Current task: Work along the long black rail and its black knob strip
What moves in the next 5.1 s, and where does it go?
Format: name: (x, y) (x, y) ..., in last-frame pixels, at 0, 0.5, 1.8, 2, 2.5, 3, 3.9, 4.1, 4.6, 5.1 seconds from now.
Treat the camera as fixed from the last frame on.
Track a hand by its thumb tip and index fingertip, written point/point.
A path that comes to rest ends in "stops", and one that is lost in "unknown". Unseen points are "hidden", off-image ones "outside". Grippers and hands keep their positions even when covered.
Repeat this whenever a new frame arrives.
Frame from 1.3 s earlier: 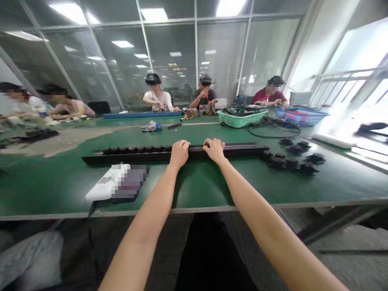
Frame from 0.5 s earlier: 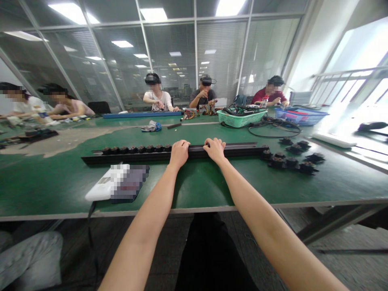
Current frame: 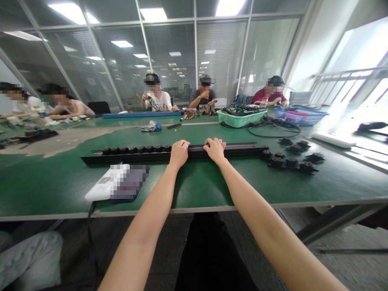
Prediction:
black socket module: (209, 145) (209, 145) (212, 145) (212, 145) (213, 144) (214, 144) (216, 145) stops
right hand: (206, 146)/(206, 146) (207, 145)/(206, 146) (211, 145)/(210, 146) (211, 145)/(210, 146) (212, 145)/(210, 146) (211, 145)/(210, 146) (213, 144)/(214, 140) (213, 145)/(216, 144) stops

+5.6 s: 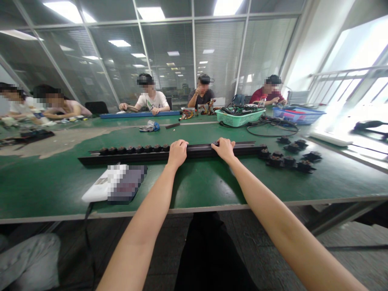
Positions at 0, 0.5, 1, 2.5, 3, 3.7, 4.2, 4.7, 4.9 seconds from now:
right hand: (213, 144)/(216, 145) (216, 144)/(219, 144) (217, 144)/(220, 144) (219, 144)/(222, 144) (219, 144)/(222, 144) (221, 144)/(224, 144) (222, 145)/(226, 143) stops

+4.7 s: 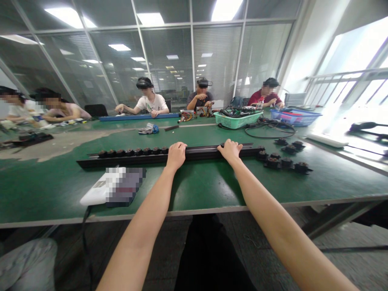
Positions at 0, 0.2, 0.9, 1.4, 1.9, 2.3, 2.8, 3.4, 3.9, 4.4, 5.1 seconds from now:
black socket module: (223, 145) (223, 146) (223, 145) (224, 145) (225, 145) (226, 145) (227, 145) (229, 144) stops
right hand: (220, 146)/(226, 145) (220, 146)/(226, 145) (221, 146)/(226, 145) (221, 146)/(227, 145) (223, 146)/(228, 145) (225, 145)/(229, 145) (225, 146)/(230, 144) (228, 146)/(232, 144) (229, 146)/(233, 144) stops

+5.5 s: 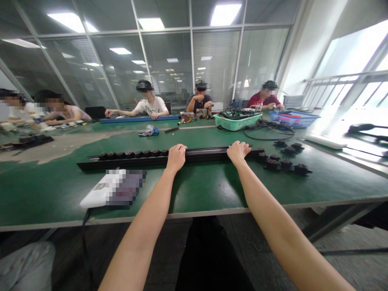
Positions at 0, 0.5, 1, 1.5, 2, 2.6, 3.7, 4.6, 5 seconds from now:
black socket module: (232, 148) (233, 148) (233, 148) (234, 148) (236, 146) (238, 147) (240, 146) stops

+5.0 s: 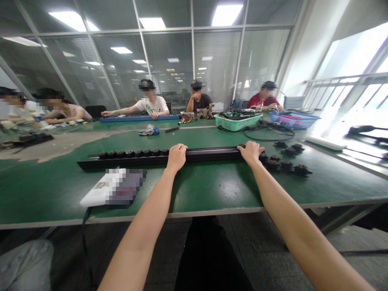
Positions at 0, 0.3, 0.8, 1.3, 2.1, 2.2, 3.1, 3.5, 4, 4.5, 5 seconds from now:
black socket module: (243, 146) (244, 146) (245, 147) (246, 146) (248, 147) (248, 147) (250, 146) (251, 146) (252, 146) stops
right hand: (239, 145)/(244, 148) (240, 145)/(244, 148) (241, 146)/(245, 148) (242, 146)/(247, 148) (246, 147)/(251, 148) (246, 147)/(251, 148) (248, 147)/(251, 147) (248, 147)/(252, 148) stops

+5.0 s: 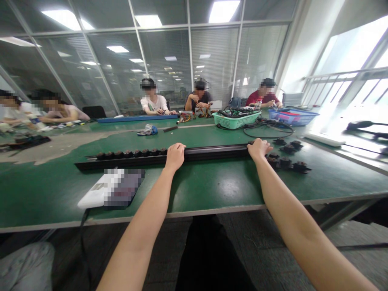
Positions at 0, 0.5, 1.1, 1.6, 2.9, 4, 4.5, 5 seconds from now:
black socket module: (252, 144) (254, 143) (260, 144) hidden (270, 149) stops
left hand: (183, 149)/(187, 149) (183, 149)/(187, 149) (182, 149)/(186, 149) (182, 149)/(186, 148) (176, 150)/(179, 148) stops
right hand: (249, 146)/(253, 144) (252, 145)/(255, 145) (260, 145)/(263, 145) unknown

